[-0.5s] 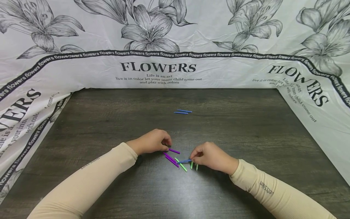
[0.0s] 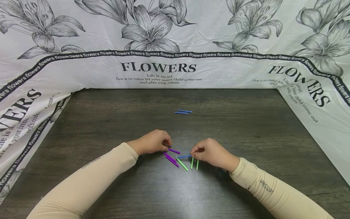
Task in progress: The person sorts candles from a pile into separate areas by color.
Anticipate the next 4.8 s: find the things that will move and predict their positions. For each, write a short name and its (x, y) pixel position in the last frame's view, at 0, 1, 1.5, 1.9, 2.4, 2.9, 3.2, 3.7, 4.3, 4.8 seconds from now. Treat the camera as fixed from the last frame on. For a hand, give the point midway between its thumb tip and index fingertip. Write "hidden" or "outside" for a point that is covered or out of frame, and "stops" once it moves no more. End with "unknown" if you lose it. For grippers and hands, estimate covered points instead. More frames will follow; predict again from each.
blue candle: (185, 157) (187, 134) (187, 122) (185, 117) (183, 115) stops
right hand: (191, 157) (194, 136) (192, 124) (190, 118) (188, 115) stops

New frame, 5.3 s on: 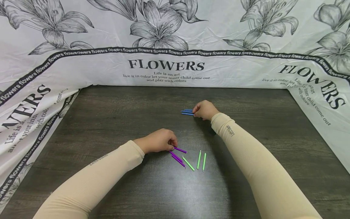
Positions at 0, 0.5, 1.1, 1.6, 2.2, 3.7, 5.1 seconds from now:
right hand: (192, 115) (193, 114) (193, 116) (194, 120) (191, 129) (182, 153) (178, 159)

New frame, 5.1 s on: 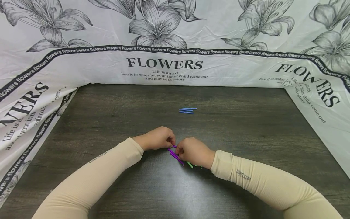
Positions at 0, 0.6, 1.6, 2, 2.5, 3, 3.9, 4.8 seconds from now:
purple candle: (175, 147) (175, 144) (175, 139) (170, 135) (164, 128) (155, 122) (150, 122) (151, 122)
left hand: (171, 147) (169, 146) (168, 141) (163, 137) (156, 131) (147, 127) stops

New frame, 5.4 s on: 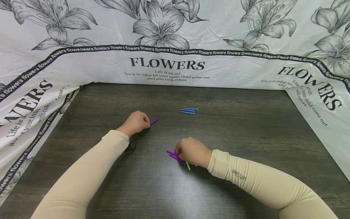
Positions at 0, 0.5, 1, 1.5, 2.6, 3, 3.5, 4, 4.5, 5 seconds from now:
left hand: (147, 126) (148, 127) (147, 126) (148, 127) (149, 123) (152, 126) (157, 131) (164, 143) (167, 151) (168, 157)

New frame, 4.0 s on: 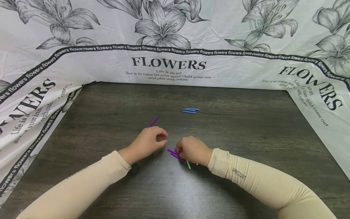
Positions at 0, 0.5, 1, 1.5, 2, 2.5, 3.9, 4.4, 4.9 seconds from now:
purple candle: (174, 152) (175, 152) (175, 153) (176, 153) (176, 153) (177, 151) (173, 130) (170, 126) (166, 125)
left hand: (165, 142) (168, 150) (169, 155) stops
right hand: (178, 156) (179, 157) (179, 157) (178, 157) (178, 156) (178, 153) (177, 133) (174, 128) (170, 127)

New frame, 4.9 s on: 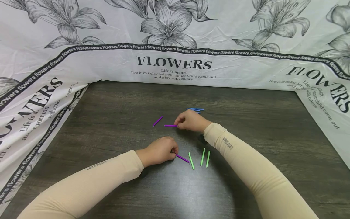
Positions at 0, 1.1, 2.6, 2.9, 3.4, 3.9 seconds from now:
purple candle: (171, 125) (162, 124) stops
right hand: (175, 127) (166, 124) (164, 120) stops

